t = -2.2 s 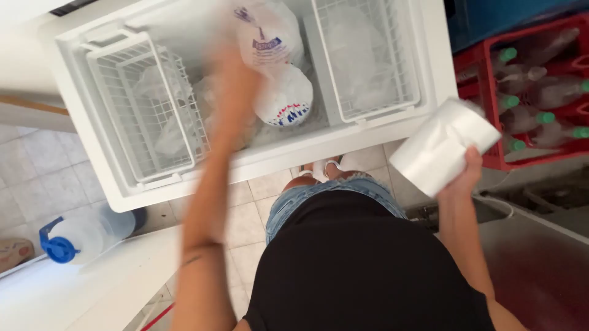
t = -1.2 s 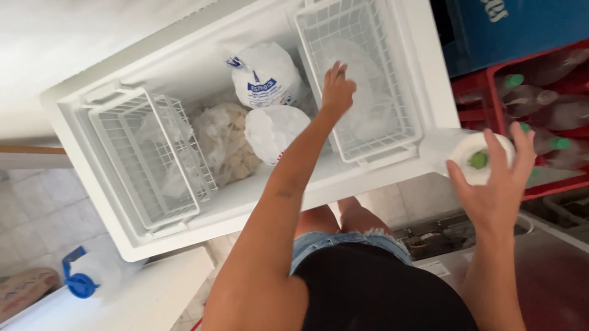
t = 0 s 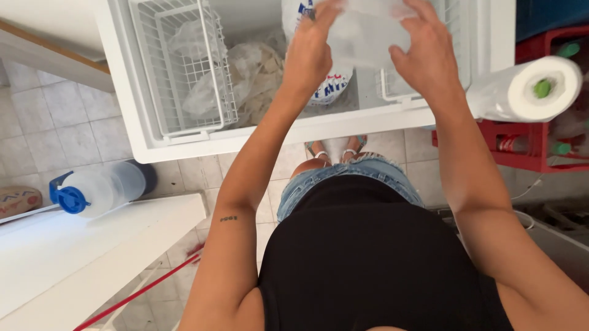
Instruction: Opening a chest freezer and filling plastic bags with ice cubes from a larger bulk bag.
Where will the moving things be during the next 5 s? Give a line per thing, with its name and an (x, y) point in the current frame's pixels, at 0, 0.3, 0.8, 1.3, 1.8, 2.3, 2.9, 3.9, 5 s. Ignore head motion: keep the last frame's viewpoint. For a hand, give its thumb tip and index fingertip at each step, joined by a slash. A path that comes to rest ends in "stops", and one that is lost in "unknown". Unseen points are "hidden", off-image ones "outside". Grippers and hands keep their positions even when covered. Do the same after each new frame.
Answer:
small clear plastic bag: (368, 32) (314, 62) (267, 86) (277, 70) (287, 75) (273, 78) (273, 81) (278, 77) (285, 78)
left hand: (306, 51)/(342, 9) (275, 86)/(297, 54) (247, 105)/(248, 82) (261, 93)/(256, 67) (277, 98)/(265, 59) (262, 102)/(248, 63) (257, 105)/(245, 68) (275, 103)/(265, 64) (275, 104)/(261, 69)
right hand: (397, 46)/(396, 22) (341, 73)/(326, 52) (298, 51)/(313, 33) (298, 43)/(302, 33) (293, 53)/(285, 52) (318, 78)/(292, 54) (307, 72)/(303, 59) (276, 75)/(282, 83) (318, 79)/(307, 65)

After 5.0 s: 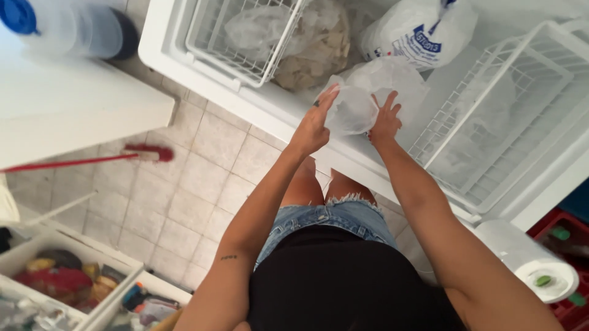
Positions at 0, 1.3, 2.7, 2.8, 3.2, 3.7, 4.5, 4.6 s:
small clear plastic bag: (350, 109) (358, 104) (345, 98) (346, 98) (348, 96) (348, 101) (339, 100) (341, 101)
left hand: (323, 126)/(339, 89) (324, 123)/(342, 84) (319, 119)/(332, 77) (319, 119)/(333, 76) (319, 118)/(331, 76) (308, 122)/(332, 79) (317, 118)/(333, 78) (312, 119)/(330, 79)
right hand: (371, 117)/(372, 96) (407, 101)/(406, 83) (369, 108)/(375, 77) (369, 103)/(378, 78) (369, 105)/(375, 89) (381, 99)/(372, 90) (334, 108)/(325, 89) (365, 87)/(363, 84)

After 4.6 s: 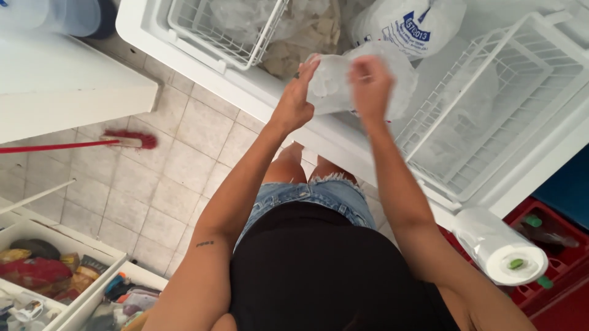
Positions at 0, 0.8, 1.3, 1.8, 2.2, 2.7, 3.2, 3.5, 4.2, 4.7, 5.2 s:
small clear plastic bag: (329, 85) (328, 75) (332, 78) (330, 82) (330, 86) (333, 83) (333, 81) (338, 84) (323, 82) (289, 109) (272, 150)
left hand: (300, 103)/(319, 60) (301, 102)/(311, 57) (303, 102)/(316, 58) (300, 106)/(319, 59) (302, 108)/(320, 60) (300, 106)/(315, 59) (298, 107)/(314, 59) (301, 106)/(321, 59) (299, 103)/(305, 48) (258, 146)/(259, 79) (276, 93)/(294, 92)
right hand: (355, 70)/(352, 66) (355, 99)/(348, 73) (351, 95)/(353, 86) (351, 63)/(359, 58) (354, 86)/(347, 74) (367, 113)/(386, 88) (371, 112)/(384, 90) (383, 97)/(405, 72) (358, 96)/(352, 95) (365, 122)/(322, 124) (248, 210)/(240, 218)

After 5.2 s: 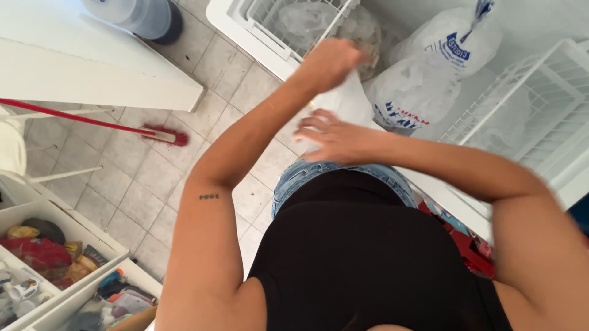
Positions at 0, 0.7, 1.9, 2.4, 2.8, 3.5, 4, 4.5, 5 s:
small clear plastic bag: (342, 103) (346, 110) (356, 102) (360, 107) (359, 105) (362, 116) (354, 116) (361, 114) (376, 67)
left hand: (349, 60)/(365, 61) (336, 113)/(343, 112) (348, 117)/(361, 75) (359, 97)/(350, 102) (348, 94)/(341, 102) (364, 89)/(354, 93) (350, 113)/(356, 104) (364, 96)/(359, 98) (388, 16)/(378, 22)
right hand: (315, 151)/(306, 157) (349, 108)/(344, 108) (337, 130)/(349, 123) (364, 107)/(379, 121) (366, 101)/(364, 114) (359, 104)/(362, 105) (361, 115)/(356, 115) (362, 107)/(372, 120) (344, 67)/(372, 38)

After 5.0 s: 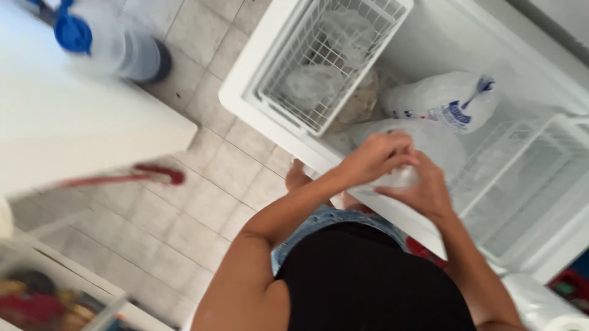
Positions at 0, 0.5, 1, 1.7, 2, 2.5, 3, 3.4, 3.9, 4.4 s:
small clear plastic bag: (398, 175) (383, 88) (364, 4) (351, 24) (351, 24) (351, 24) (351, 24) (351, 24) (351, 24) hidden
small clear plastic bag: (348, 32) (352, 46) (323, 56) (343, 45) (388, 97) (499, 110) (399, 144) (387, 149) (389, 145) (396, 143)
left hand: (418, 157)/(408, 159) (333, 40)/(335, 41) (306, 78)/(307, 68) (331, 83)/(331, 81) (365, 96)/(350, 99) (445, 108)/(479, 99) (375, 148)/(401, 136) (365, 174)/(386, 152) (370, 171)/(386, 153) (375, 163)/(392, 144)
right hand: (373, 188)/(398, 159) (378, 76)/(425, 68) outside (330, 65)/(338, 61) (403, 123)/(410, 101) (502, 155)/(551, 144) (448, 165)/(455, 156) (426, 144)/(438, 128) (414, 138)/(432, 121) (440, 139)/(455, 121)

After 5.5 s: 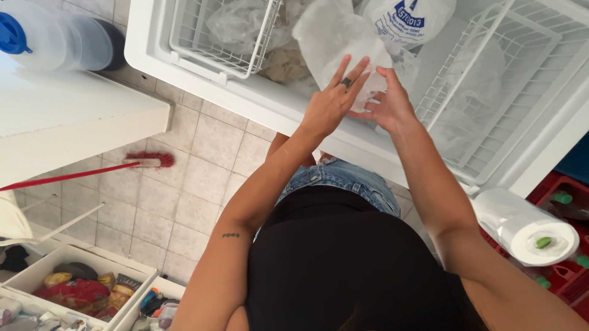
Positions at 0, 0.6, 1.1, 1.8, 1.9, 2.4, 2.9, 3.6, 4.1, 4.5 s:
small clear plastic bag: (339, 48) (342, 69) (337, 67) (332, 64) (332, 65) (344, 64) (335, 63) (345, 58) (334, 95) (259, 126)
handful of ice cubes: hidden hidden hidden hidden (368, 75) (370, 50) hidden hidden hidden hidden
left hand: (329, 92)/(368, 70) (307, 88)/(323, 37) (301, 82)/(331, 39) (298, 82)/(321, 35) (297, 84)/(321, 37) (313, 86)/(333, 36) (312, 89)/(322, 38) (309, 78)/(327, 24) (328, 40)/(342, 38) (271, 73)/(279, 81)
right hand: (377, 69)/(375, 73) (371, 77)/(370, 74) (346, 110)/(355, 72) (370, 90)/(355, 71) (369, 90)/(360, 68) (349, 69)/(371, 27) (338, 76)/(350, 57) (389, 57)/(382, 73) (321, 142)/(315, 153) (305, 93)/(309, 94)

